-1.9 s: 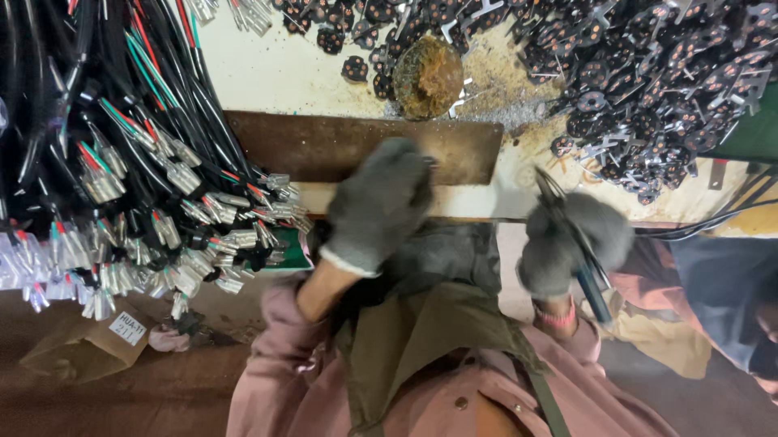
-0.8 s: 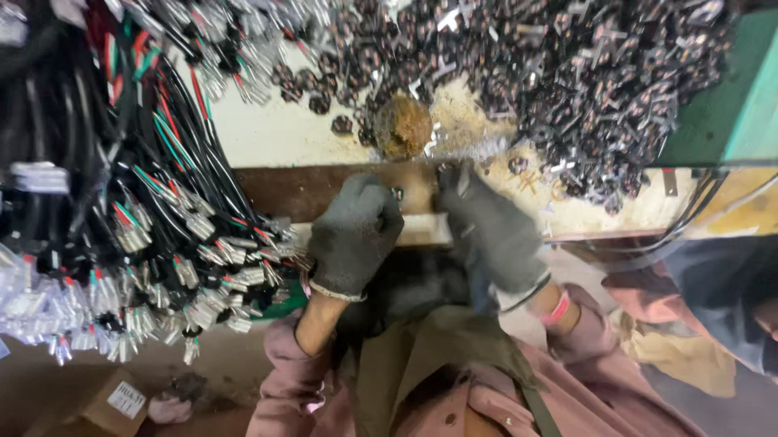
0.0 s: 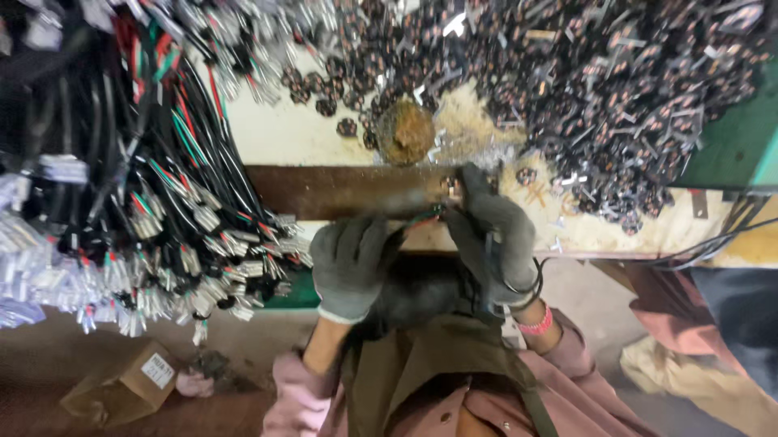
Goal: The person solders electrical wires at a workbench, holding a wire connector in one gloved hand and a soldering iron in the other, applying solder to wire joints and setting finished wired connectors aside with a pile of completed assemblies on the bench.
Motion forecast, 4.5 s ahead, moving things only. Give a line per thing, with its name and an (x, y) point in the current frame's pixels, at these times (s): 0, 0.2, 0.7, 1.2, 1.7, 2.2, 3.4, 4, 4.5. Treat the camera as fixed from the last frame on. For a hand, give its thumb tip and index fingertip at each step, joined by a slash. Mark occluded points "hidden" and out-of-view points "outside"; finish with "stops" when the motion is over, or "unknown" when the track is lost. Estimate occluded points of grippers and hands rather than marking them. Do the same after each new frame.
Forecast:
blue-handled soldering iron: (494, 249) (530, 227) (526, 224) (522, 221) (592, 227) (518, 246) (489, 268) (513, 251) (511, 235)
black cable with round connector attached: (413, 222) (446, 214) hidden hidden hidden hidden hidden hidden hidden
black cable with red and green wires: hidden hidden hidden hidden (475, 251) (449, 236) (432, 251) (441, 246) (400, 181)
left hand: (398, 231)/(391, 215) (420, 229)/(424, 214) (346, 115)/(320, 82) (252, 83)/(222, 58) (392, 305)/(405, 267) (434, 261)/(435, 248) (426, 262)/(426, 247) (427, 258)/(427, 250) (400, 188)/(390, 188)
right hand: (461, 212)/(486, 204) (498, 200)/(529, 193) (490, 202)/(516, 196) (484, 198)/(511, 188) (522, 212)/(534, 192) (475, 228)/(465, 226) (448, 262)/(472, 232) (455, 262)/(476, 222) (461, 206)/(501, 197)

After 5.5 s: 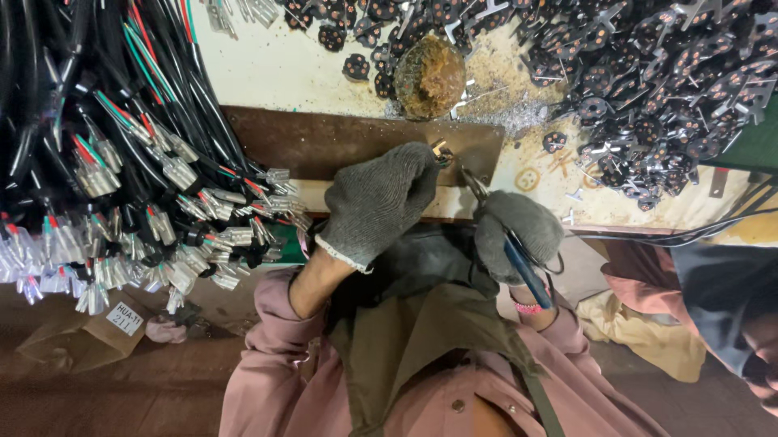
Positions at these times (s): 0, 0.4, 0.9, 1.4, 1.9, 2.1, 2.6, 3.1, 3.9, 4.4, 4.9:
blue-handled soldering iron: (506, 237) (493, 237) (493, 237) (501, 235) (490, 232) (490, 232) (588, 260) (483, 204) (513, 220) (521, 219) (527, 216)
round black connector with metal tab: (442, 154) (441, 155) (444, 156) (446, 155) (444, 153) (442, 153) (426, 165) (435, 161) (449, 156) (449, 173) (439, 163)
black cable with red and green wires: hidden hidden hidden hidden hidden hidden hidden hidden (428, 182) (443, 208) (445, 196)
left hand: (431, 170)/(428, 158) (433, 173)/(427, 160) (438, 186)/(434, 165) (437, 185)/(435, 164) (441, 183)/(437, 169) (438, 188)/(435, 166) (424, 181)/(427, 166) (439, 186)/(426, 175) (429, 205)/(428, 174) (436, 219)/(436, 203) (441, 205)/(439, 193)
right hand: (487, 214)/(494, 199) (462, 219)/(472, 205) (461, 216)/(475, 201) (461, 215)/(477, 201) (463, 212)/(475, 200) (462, 212)/(475, 199) (576, 229)/(571, 219) (450, 176)/(478, 162) (458, 198)/(465, 192) (459, 219)/(509, 188) (464, 200)/(513, 183)

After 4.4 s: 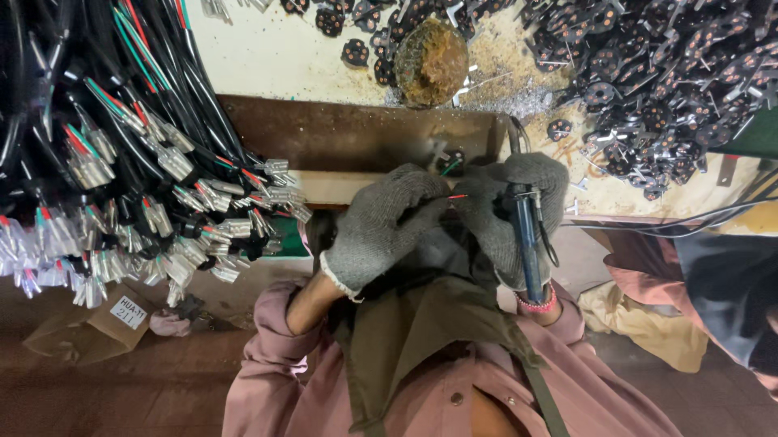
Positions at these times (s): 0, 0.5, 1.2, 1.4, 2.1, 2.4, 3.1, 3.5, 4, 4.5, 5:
blue-handled soldering iron: (525, 209) (530, 206) (497, 217) (491, 211) (506, 211) (488, 207) (493, 202) (495, 198) (508, 230) (490, 232) (495, 226)
round black connector with metal tab: (451, 161) (441, 152) (419, 155) (441, 158) (387, 125) (441, 158) (445, 152) stops
black cable with red and green wires: (445, 198) (447, 186) (427, 192) (443, 200) (399, 154) (442, 187) (443, 164) (442, 161) (442, 156) hidden hidden
left hand: (438, 209)/(438, 193) (443, 195)/(440, 182) (416, 195)/(413, 186) (429, 202)/(428, 191) (391, 158)/(388, 147) (428, 192)/(426, 177) (437, 176)/(436, 157) (438, 167)/(432, 155) (437, 162)/(432, 157) (437, 183)/(441, 158) (434, 172)/(439, 152)
right hand: (462, 209)/(512, 177) (467, 190)/(517, 172) (457, 190)/(465, 159) (449, 183)/(460, 160) (461, 172)/(470, 146) (452, 181)/(470, 159) (454, 176)/(453, 142) (452, 171)/(457, 146) (477, 206)/(486, 200) (455, 221)/(473, 201) (462, 217)/(478, 200)

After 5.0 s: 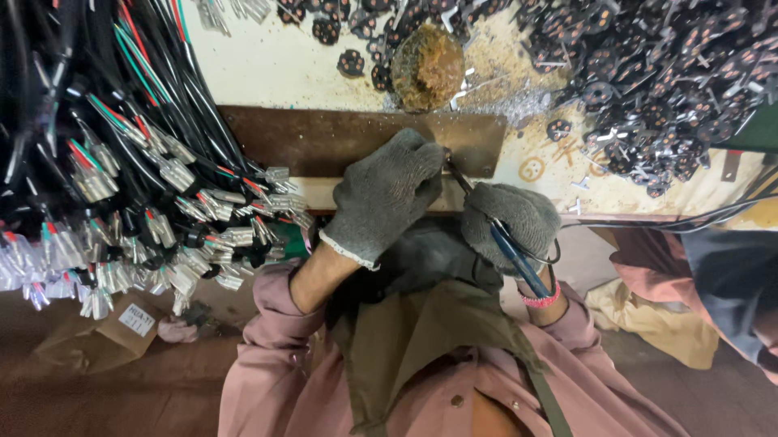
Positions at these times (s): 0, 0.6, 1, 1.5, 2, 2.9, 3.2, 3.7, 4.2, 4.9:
blue-handled soldering iron: (497, 228) (492, 234) (489, 231) (521, 228) (595, 209) (542, 232) (480, 202) (537, 244) (543, 180) (542, 175)
round black connector with metal tab: (446, 157) (448, 162) (447, 161) (447, 162) (423, 154) (443, 164) hidden hidden hidden hidden
round black connector with metal tab: (558, 129) (558, 129) (558, 129) (558, 129) (559, 130) (463, 133) stops
left hand: (434, 176)/(439, 155) (440, 189)/(438, 168) (443, 189)/(435, 173) (440, 182)/(440, 163) (419, 167)/(417, 157) (432, 183)/(432, 172) (425, 187)/(423, 168) (582, 160)/(623, 107) outside (342, 252)/(344, 209)
right hand: (464, 219)/(479, 202) (459, 218)/(474, 203) (454, 223)/(472, 205) (468, 208)/(486, 194) (549, 157)/(568, 149) (503, 175)/(517, 157) (451, 172)/(469, 153) (489, 165)/(516, 150) (504, 150)/(542, 139) (533, 159)/(536, 138)

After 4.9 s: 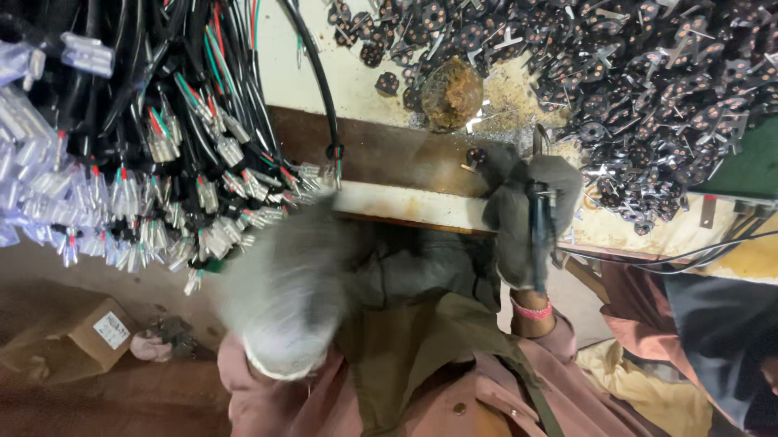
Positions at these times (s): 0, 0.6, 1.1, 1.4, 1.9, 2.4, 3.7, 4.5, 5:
blue-handled soldering iron: (540, 209) (527, 263) (517, 236) (506, 238) (517, 251) (521, 235) (503, 255) (499, 249) (497, 247)
round black connector with metal tab: (475, 158) (475, 158) (475, 158) (475, 158) (475, 158) (475, 158) (455, 174) stops
black cable with red and green wires: hidden (443, 203) (442, 215) (451, 215) (450, 229) (455, 216) hidden hidden hidden
left hand: (361, 243)/(370, 202) (428, 214)/(429, 207) (429, 222)/(430, 203) (436, 235)/(436, 213) (435, 233)/(440, 227) (442, 223)/(440, 217) (444, 186)/(441, 180) (450, 192)/(447, 180) (449, 190)/(449, 176)
right hand: (533, 194)/(535, 177) (471, 228)/(479, 207) (459, 220)/(495, 199) (453, 227)/(458, 213) (460, 239)/(484, 213) (472, 219)/(504, 205) (481, 238)/(492, 225) (472, 230)/(482, 219) (473, 229)/(484, 217)

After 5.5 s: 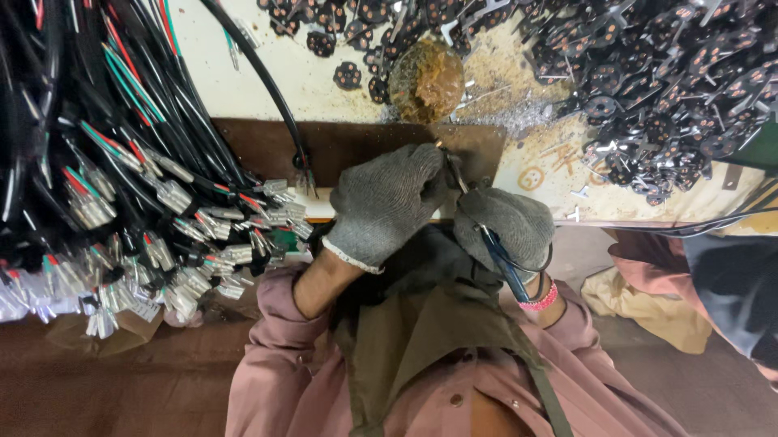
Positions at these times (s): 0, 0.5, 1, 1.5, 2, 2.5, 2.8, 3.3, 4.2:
blue-handled soldering iron: (485, 233) (492, 231) (492, 237) (601, 271) (538, 215) (468, 237) (525, 229) (525, 217) (522, 211)
round black connector with metal tab: (444, 153) (443, 151) (443, 154) (432, 168) (443, 166) (450, 163) (452, 164) (445, 165) (446, 160)
black cable with red and green wires: hidden hidden hidden hidden hidden (447, 189) (458, 201) (449, 194) (448, 192)
left hand: (439, 182)/(434, 168) (436, 177)/(436, 161) (438, 187)/(434, 163) (427, 183)/(430, 169) (439, 183)/(434, 171) (448, 176)/(432, 168) (452, 172)/(442, 168) (438, 209)/(440, 189) (444, 203)/(440, 190)
right hand: (456, 220)/(471, 204) (461, 212)/(476, 198) (463, 216)/(475, 203) (577, 218)/(579, 217) (480, 184)/(501, 172) (436, 232)/(454, 205) (470, 211)/(495, 191) (454, 194)/(478, 180) (473, 199)/(513, 178)

